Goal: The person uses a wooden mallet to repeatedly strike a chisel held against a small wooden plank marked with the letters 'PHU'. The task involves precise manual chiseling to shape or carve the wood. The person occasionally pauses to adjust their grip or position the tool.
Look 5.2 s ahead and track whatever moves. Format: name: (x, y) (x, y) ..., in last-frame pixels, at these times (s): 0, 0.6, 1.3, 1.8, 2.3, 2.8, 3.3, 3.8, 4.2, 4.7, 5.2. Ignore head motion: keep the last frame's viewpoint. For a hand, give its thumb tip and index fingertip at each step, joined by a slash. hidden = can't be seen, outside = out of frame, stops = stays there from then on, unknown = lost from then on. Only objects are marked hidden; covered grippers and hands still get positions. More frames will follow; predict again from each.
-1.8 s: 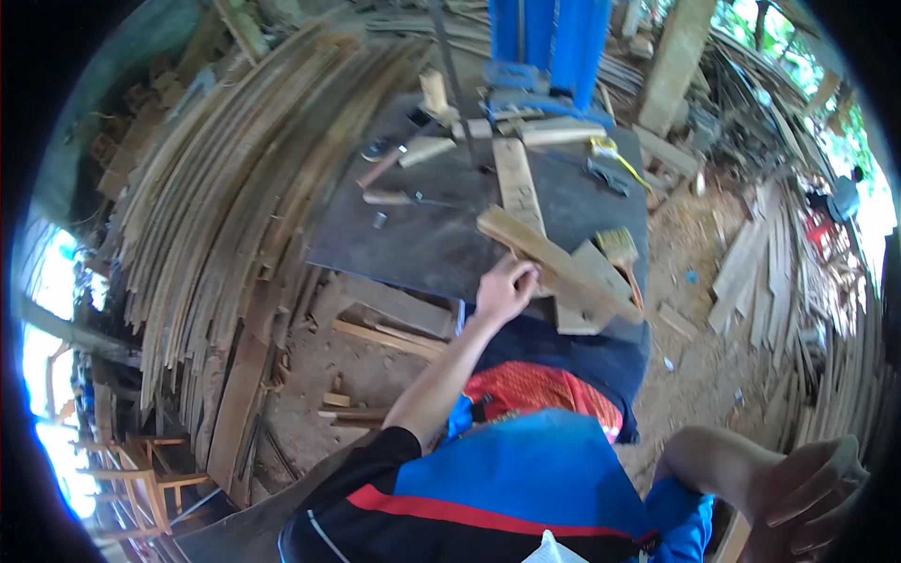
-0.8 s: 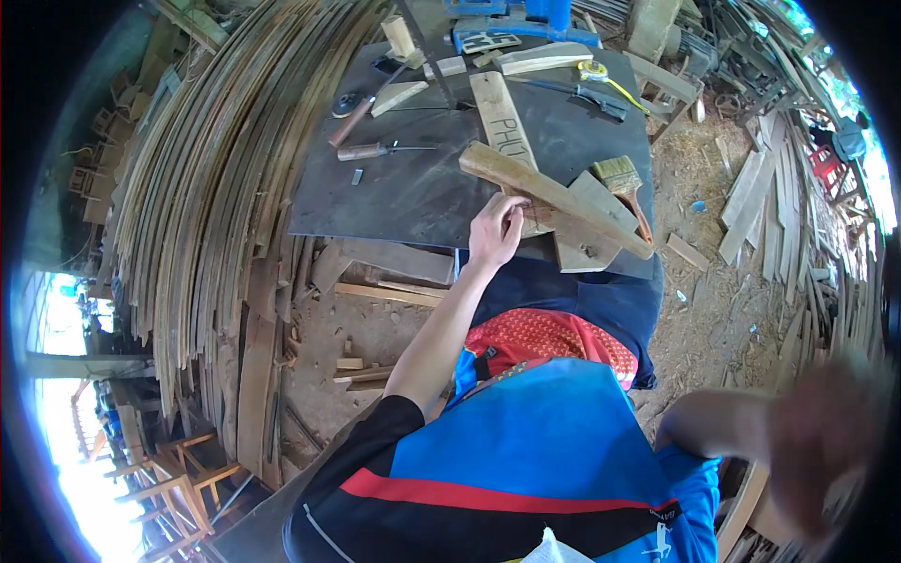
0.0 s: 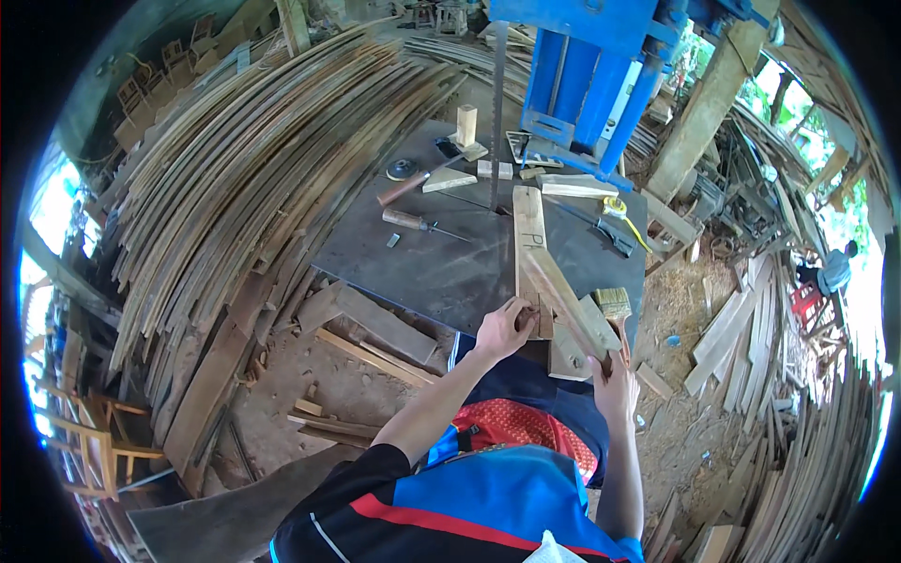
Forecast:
long wooden mallet stick: (569, 305) (584, 330) (589, 334) (589, 335) (582, 346) (584, 349) (598, 355) (579, 356) (569, 364) (614, 349) (604, 376)
left hand: (532, 316)/(528, 307) (539, 318)/(529, 309) (542, 325)/(534, 313) (542, 324)/(534, 313) (541, 323)/(532, 314) (539, 322)/(534, 314) (521, 315)/(524, 306) (511, 302)/(516, 298) (504, 289)/(507, 288) (523, 298)/(523, 298) (562, 295)/(565, 290)
right hand: (591, 360)/(606, 357) (600, 384)/(613, 389) (602, 388)/(614, 390) (601, 392)/(616, 390) (607, 397)/(622, 390) (606, 405)/(622, 398) (613, 414)/(627, 405) (603, 413)/(615, 403) (598, 415)/(609, 406) (627, 412)/(616, 419) (620, 425)/(598, 437)

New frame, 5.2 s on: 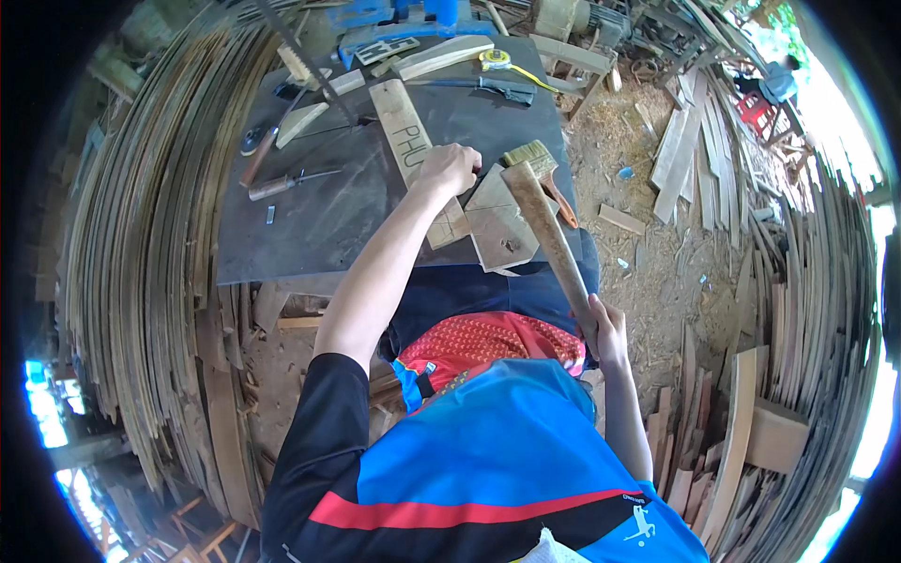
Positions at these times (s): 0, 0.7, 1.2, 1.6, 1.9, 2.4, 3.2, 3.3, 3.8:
long wooden mallet stick: (553, 246) (558, 251) (555, 248) (544, 248) (526, 249) (512, 240) (508, 244) (512, 234) (531, 220)
left hand: (471, 174)/(473, 167) (429, 197)/(428, 189) (432, 203)/(430, 197) (437, 205)/(433, 200) (439, 208)/(432, 204) (442, 212)/(437, 208) (442, 214)/(438, 210) (443, 212)/(439, 208) (414, 202)/(412, 196)
right hand: (594, 295)/(575, 314) (583, 300)/(563, 317) (577, 304)/(562, 315) (557, 318)/(564, 305) (550, 325)/(565, 304) (551, 321)/(567, 295) (551, 318)/(565, 290) (550, 314)/(566, 286) (560, 306)/(576, 279)

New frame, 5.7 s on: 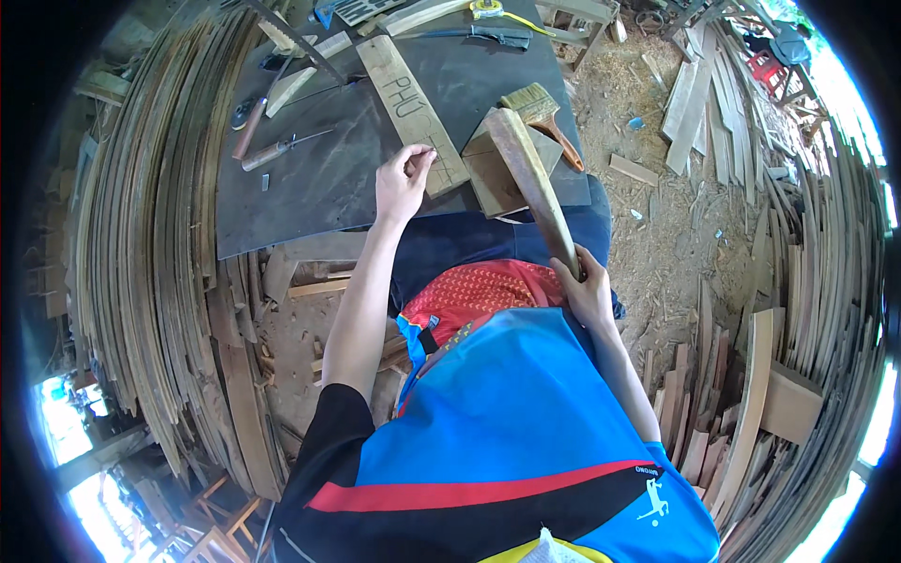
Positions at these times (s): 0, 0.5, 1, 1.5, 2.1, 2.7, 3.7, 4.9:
long wooden mallet stick: (538, 191) (534, 194) (516, 192) (518, 176) (565, 141) (560, 182) (520, 179) (504, 141)
left hand: (430, 153)/(427, 150) (436, 155)/(432, 153) (436, 157)/(432, 155) (439, 157)/(436, 155) (442, 150)/(439, 136) (440, 145)/(438, 140) (443, 159)/(405, 122) (408, 166)/(406, 159)
right hand: (553, 261)/(563, 245) (555, 267)/(568, 247) (565, 262)/(576, 231) (561, 259)/(574, 230) (585, 242)/(595, 218) (578, 270)/(588, 251) (567, 263)/(583, 232) (554, 243)/(573, 207)

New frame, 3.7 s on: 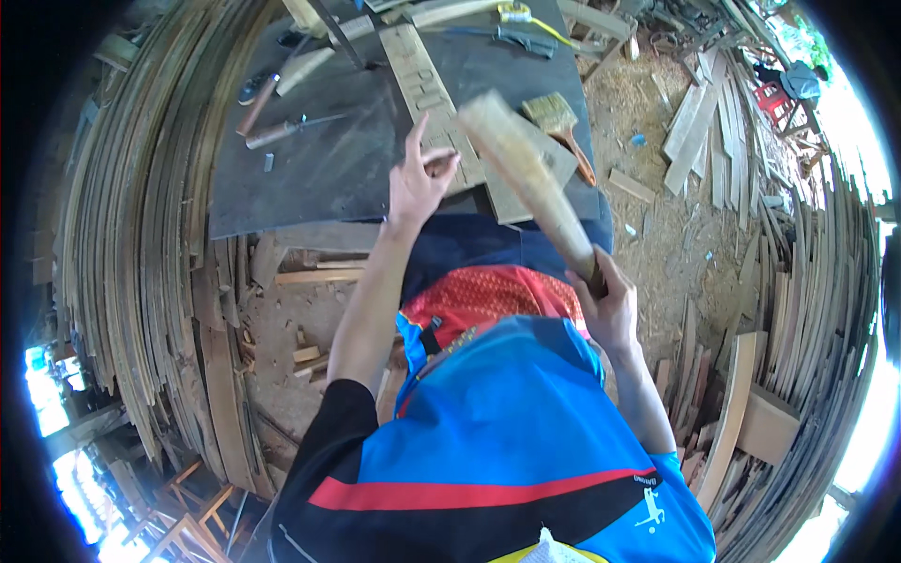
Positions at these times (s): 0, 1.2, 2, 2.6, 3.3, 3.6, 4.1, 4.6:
long wooden mallet stick: (535, 187) (527, 148) (532, 171) (541, 168) (523, 202) (562, 160) (566, 195) (538, 212)
left hand: (457, 158)/(424, 116) (420, 161)/(418, 154) (445, 180)/(431, 163) (457, 188)/(428, 148) (455, 187)/(430, 148) (453, 183)/(437, 148) (452, 162)/(451, 159) (448, 162)/(448, 158)
right hand: (573, 274)/(592, 246) (566, 255)/(588, 222) (557, 252)/(572, 227) (570, 253)/(587, 225) (582, 262)/(595, 229) (597, 247)/(616, 214) (580, 275)/(596, 250) (560, 284)/(574, 259)

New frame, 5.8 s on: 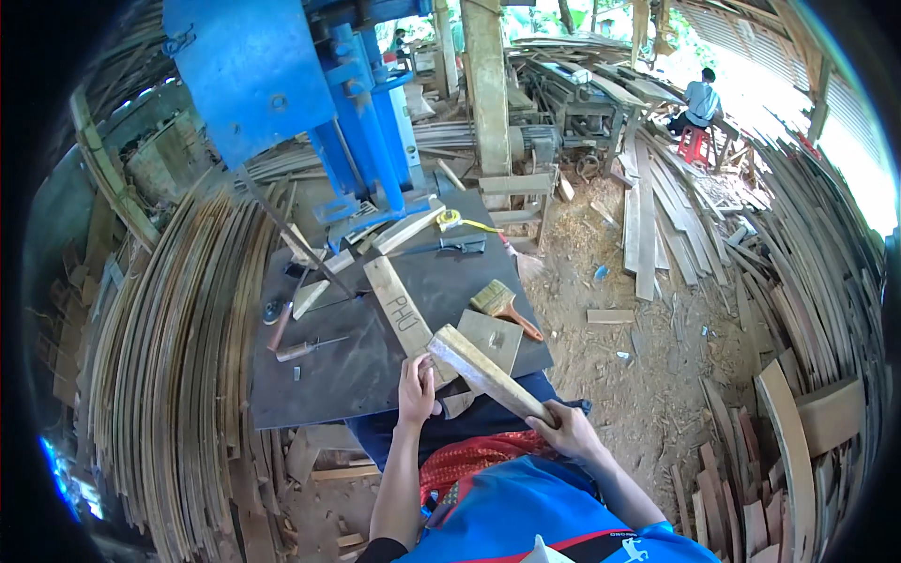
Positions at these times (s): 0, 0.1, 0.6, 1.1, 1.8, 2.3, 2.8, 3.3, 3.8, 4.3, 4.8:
right hand: (529, 422)/(539, 413) (529, 428)/(543, 416) (538, 424)/(550, 403) (551, 413)/(560, 397) (539, 416)/(543, 422) (538, 413)/(545, 423) (539, 412)/(547, 423) (540, 413)/(548, 423) (535, 423)/(542, 411) (536, 430)/(546, 404) (530, 431)/(538, 410)

